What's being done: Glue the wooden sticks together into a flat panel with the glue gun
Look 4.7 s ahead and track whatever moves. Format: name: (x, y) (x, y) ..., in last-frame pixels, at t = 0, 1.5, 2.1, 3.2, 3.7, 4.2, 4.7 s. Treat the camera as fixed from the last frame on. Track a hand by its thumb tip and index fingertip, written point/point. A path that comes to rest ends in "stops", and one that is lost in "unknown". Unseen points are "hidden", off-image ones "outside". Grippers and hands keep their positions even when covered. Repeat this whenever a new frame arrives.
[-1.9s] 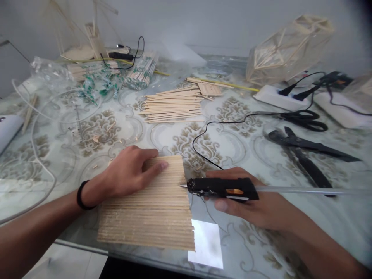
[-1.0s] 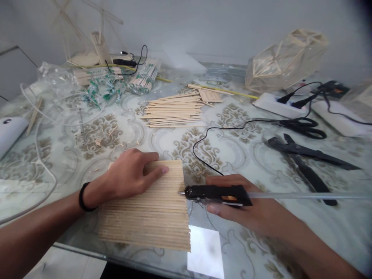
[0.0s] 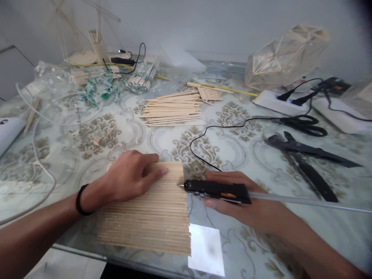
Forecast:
flat panel of wooden sticks: (145, 209) (146, 206) (146, 205) (149, 192) (171, 168) (176, 201) (176, 211)
black hot glue gun: (217, 191) (217, 189) (219, 187) (226, 191) (255, 148) (248, 154) (239, 156)
left hand: (167, 169)/(144, 176) (166, 168)/(143, 175) (166, 167)/(144, 174) (160, 152)/(138, 164) (153, 141)/(150, 152) (161, 155)/(155, 146) (166, 156)/(164, 169)
right hand: (200, 196)/(203, 201) (201, 195)/(204, 198) (202, 193)/(201, 192) (211, 202)/(216, 202) (230, 153)/(221, 156) (216, 167)/(217, 166) (211, 171)/(211, 170)

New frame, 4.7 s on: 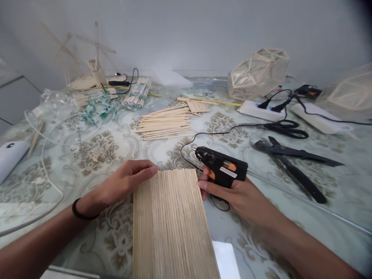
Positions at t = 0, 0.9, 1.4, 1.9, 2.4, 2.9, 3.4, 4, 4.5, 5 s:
flat panel of wooden sticks: (171, 222) (165, 221) (166, 224) (167, 224) (167, 224) (167, 226) (175, 233) (182, 237) (182, 235) (179, 235)
black hot glue gun: (222, 165) (218, 167) (217, 168) (214, 169) (218, 162) (202, 173) stops
left hand: (159, 169)/(159, 181) (159, 176)/(146, 190) (162, 178)/(150, 191) (162, 178)/(150, 191) (163, 178)/(149, 191) (162, 179)/(151, 193) (166, 183)/(155, 198) (168, 195)/(145, 207) (165, 195)/(151, 205) (164, 197)/(160, 201)
right hand: (199, 180)/(201, 180) (200, 176)/(199, 183) (200, 176)/(198, 185) (198, 177)/(197, 188) (215, 173)/(214, 168) (211, 177)/(201, 170) (184, 199)/(175, 197) (190, 215)/(189, 220) (191, 215)/(189, 219) (190, 214)/(182, 210)

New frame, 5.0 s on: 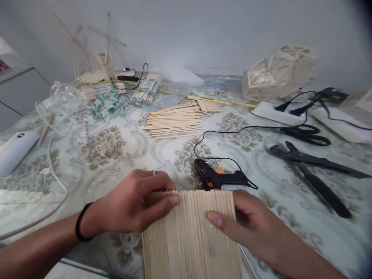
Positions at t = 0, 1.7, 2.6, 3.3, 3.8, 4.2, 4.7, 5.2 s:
flat panel of wooden sticks: (191, 239) (188, 237) (190, 237) (188, 227) (183, 229) (183, 230) (177, 231) (181, 231)
left hand: (175, 198)/(170, 202) (184, 209)/(179, 186) (159, 168)/(163, 170) (172, 185)/(164, 191) (172, 186)/(159, 193) (174, 184)/(165, 194) (171, 180)/(163, 192) (174, 179)/(165, 193)

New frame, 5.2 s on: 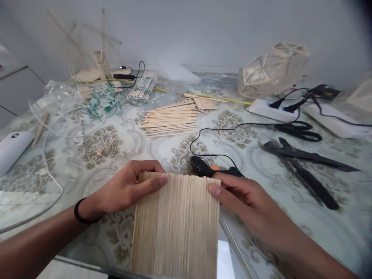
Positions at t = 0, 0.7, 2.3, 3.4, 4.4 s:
flat panel of wooden sticks: (176, 226) (172, 224) (182, 205) (175, 180) hidden
left hand: (169, 176)/(161, 190) (164, 175)/(154, 189) (164, 165)/(159, 176) unknown
right hand: (206, 183)/(221, 207) (210, 180)/(216, 206) (214, 172)/(222, 193) (218, 171)/(221, 195) (248, 155)/(239, 167)

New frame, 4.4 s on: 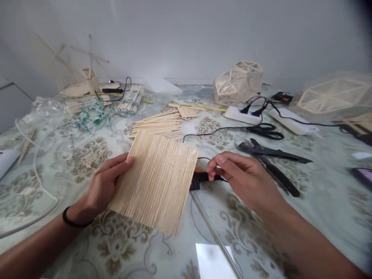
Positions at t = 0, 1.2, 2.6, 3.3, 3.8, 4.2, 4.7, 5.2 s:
black hot glue gun: (201, 177) (195, 176) (218, 158) stops
single thin wooden stick: hidden hidden (158, 141) (154, 236) stops
right hand: (215, 157)/(212, 168) (203, 184)/(191, 168) (170, 138)/(171, 142) (193, 224)/(193, 243) (191, 227)/(190, 242) (189, 226)/(192, 239) (193, 228)/(195, 236) (187, 226)/(190, 233)

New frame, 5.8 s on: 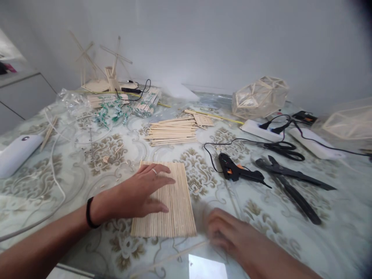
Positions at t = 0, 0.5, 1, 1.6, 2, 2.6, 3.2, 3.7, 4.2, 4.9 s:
black hot glue gun: (236, 170) (236, 170) (236, 170) (236, 170) (235, 169) (278, 156) (244, 222) (231, 240) (230, 244) (229, 241)
single thin wooden stick: (171, 257) (214, 195) (189, 203) stops
left hand: (165, 209)/(174, 184) (165, 202)/(169, 172) (163, 208)/(182, 187) (178, 232)/(193, 202) (176, 230)/(193, 202) (175, 231)/(194, 202) (177, 229)/(193, 203) stops
right hand: (216, 230)/(217, 244) (237, 225)/(229, 224) (203, 241)/(190, 216) (201, 241)/(189, 218) (245, 176)/(235, 161) (262, 161)/(258, 167) (227, 232)/(234, 226) (217, 250)/(237, 248) (214, 253)/(235, 253) (214, 247)/(229, 252)

